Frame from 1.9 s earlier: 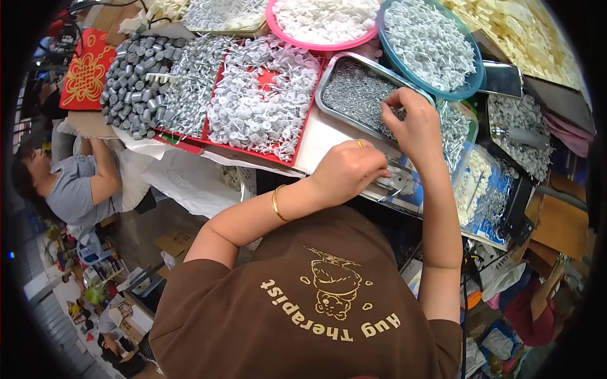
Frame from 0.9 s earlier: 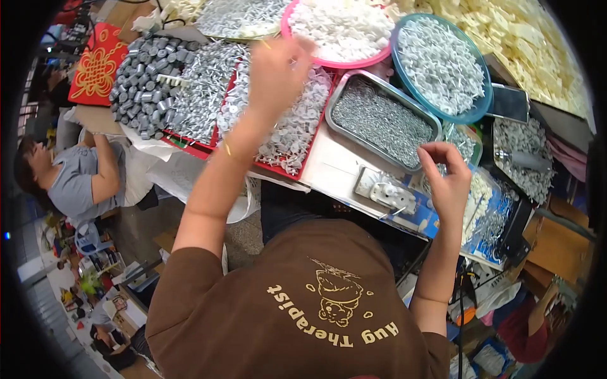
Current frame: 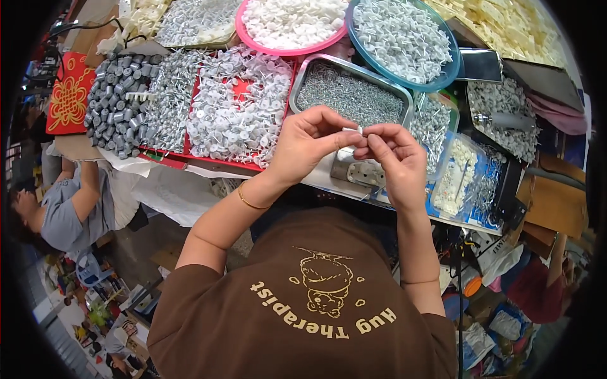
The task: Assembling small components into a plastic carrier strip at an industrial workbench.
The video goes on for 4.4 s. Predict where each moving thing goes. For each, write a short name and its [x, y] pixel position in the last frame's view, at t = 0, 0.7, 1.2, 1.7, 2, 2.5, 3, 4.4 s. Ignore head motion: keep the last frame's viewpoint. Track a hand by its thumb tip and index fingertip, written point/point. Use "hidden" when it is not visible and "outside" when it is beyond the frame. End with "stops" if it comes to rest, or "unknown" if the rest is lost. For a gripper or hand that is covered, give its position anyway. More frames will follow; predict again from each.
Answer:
small white plastic gear: [353, 132] [355, 166] hidden hidden hidden hidden hidden hidden
left hand: [351, 136]/[355, 127] [356, 185]/[352, 180] [251, 113]/[250, 104] [180, 103]/[174, 107] [180, 105]/[173, 106] [231, 115]/[234, 102] [339, 171]/[351, 169] [144, 114]/[148, 98]
right hand: [372, 137]/[365, 130] [370, 180]/[366, 166] [383, 173]/[383, 152] [487, 97]/[490, 97] [476, 98]/[481, 96] [408, 180]/[412, 174] [372, 178]/[376, 173] [502, 58]/[502, 43]

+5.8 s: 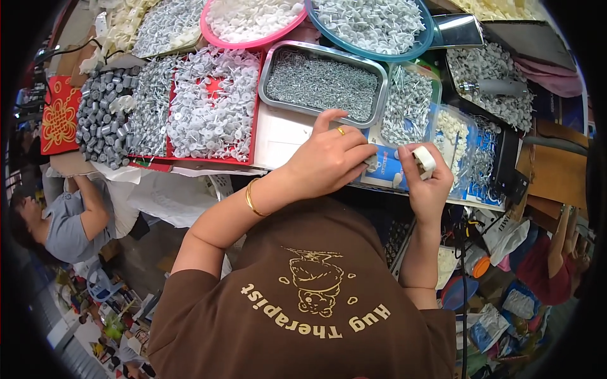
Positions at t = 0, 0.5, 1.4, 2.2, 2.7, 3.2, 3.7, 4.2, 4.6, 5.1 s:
white perforated plastic cover: [424, 161] [405, 146] [344, 155] [350, 155] stops
left hand: [360, 170]/[374, 152] [361, 167]/[376, 142] [325, 170]/[320, 146] [337, 171]/[336, 147] stops
right hand: [400, 149]/[403, 150] [419, 153]/[410, 150] [345, 167]/[348, 143] [369, 172]/[369, 144] [371, 169]/[369, 142] [373, 171]/[372, 143] [366, 172]/[369, 143] stops

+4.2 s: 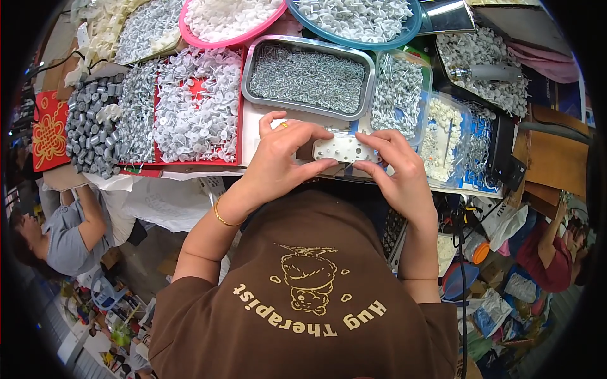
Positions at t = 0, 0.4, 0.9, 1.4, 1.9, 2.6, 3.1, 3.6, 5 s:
left hand: [328, 167]/[327, 141] [325, 167]/[325, 142] [329, 165]/[325, 139] [330, 163]/[327, 137] [325, 162]/[326, 136] [324, 164]/[327, 138] [325, 164]/[324, 135] [331, 167]/[341, 133] [327, 160]/[325, 132]
right hand: [360, 164]/[360, 135] [359, 164]/[359, 137] [360, 163]/[359, 135] [362, 163]/[360, 134] [361, 162]/[358, 134] [362, 165]/[361, 135] [363, 163]/[360, 135] [361, 162]/[357, 135] [347, 187]/[351, 168]

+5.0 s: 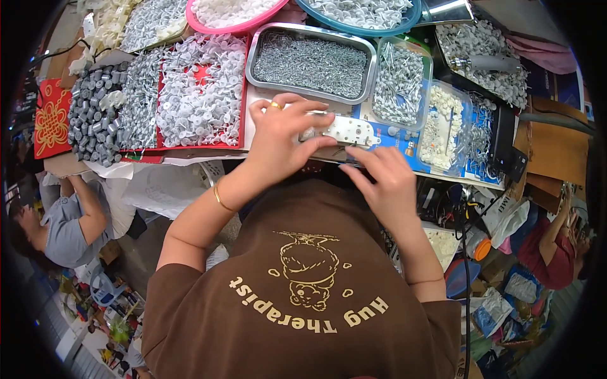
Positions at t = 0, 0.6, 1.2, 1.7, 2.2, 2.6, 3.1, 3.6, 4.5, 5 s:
left hand: [329, 144]/[328, 115] [337, 145]/[322, 122] [318, 142]/[333, 119] [305, 74]/[302, 72] [307, 68]/[303, 66] [319, 127]/[317, 125] [314, 131]/[318, 129] [322, 145]/[320, 140] [311, 73]/[310, 71] [338, 150]/[350, 142]
right hand: [350, 171]/[354, 152] [376, 140]/[378, 142] [435, 116]/[443, 117] [439, 113]/[441, 109] [374, 149]/[374, 141] [370, 153]/[367, 144] [350, 82]/[356, 77] [358, 88]/[359, 83] [348, 80]/[353, 77] [373, 129]/[373, 128]

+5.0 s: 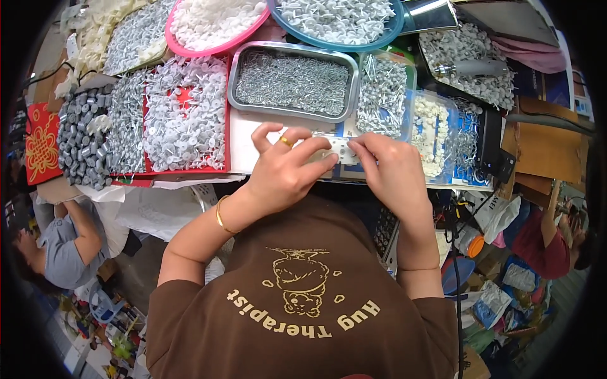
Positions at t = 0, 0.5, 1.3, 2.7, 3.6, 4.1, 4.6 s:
gray electric screwdriver: [477, 67] [477, 64] [470, 98] [447, 151] [351, 138] [433, 184] [504, 115]
white perforated plastic cover: [340, 150] [340, 150] [340, 150] [347, 154] [305, 153] [325, 147] [330, 152]
left hand: [325, 169]/[336, 162] [298, 96]/[296, 93] [312, 112]/[318, 110] [347, 162]/[350, 137] [318, 163]/[311, 145] [322, 161]/[311, 139] [312, 164]/[314, 140]
right hand: [358, 147]/[358, 145] [461, 50]/[493, 51] [499, 86]/[461, 71] [432, 157]/[386, 123] [337, 203]/[317, 155] [367, 227]/[347, 154] [523, 102]/[460, 53]

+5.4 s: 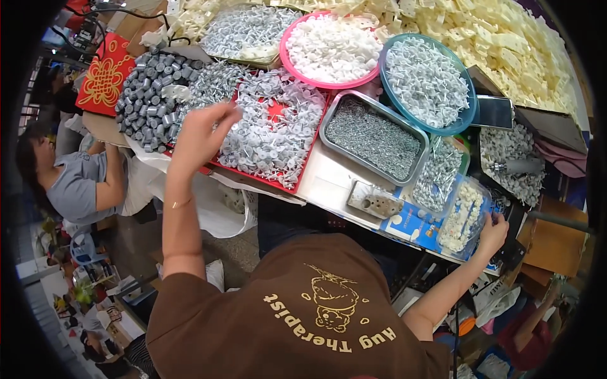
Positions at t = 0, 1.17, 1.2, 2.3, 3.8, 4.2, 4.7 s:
thin metal shaft: hidden [430, 211] [415, 213] [392, 217] [382, 225] stops
left hand: [234, 118]/[235, 112] [373, 202]/[373, 195] [373, 202]/[373, 196] [374, 197]/[372, 195] [290, 109]/[283, 104] [352, 164]/[349, 158] [379, 204]/[384, 199]
right hand: [488, 214]/[495, 215] [455, 211]/[440, 213] [444, 210]/[430, 212] [399, 220]/[399, 222] [397, 209]/[398, 203] [393, 212]/[396, 209] [450, 110]/[455, 107]

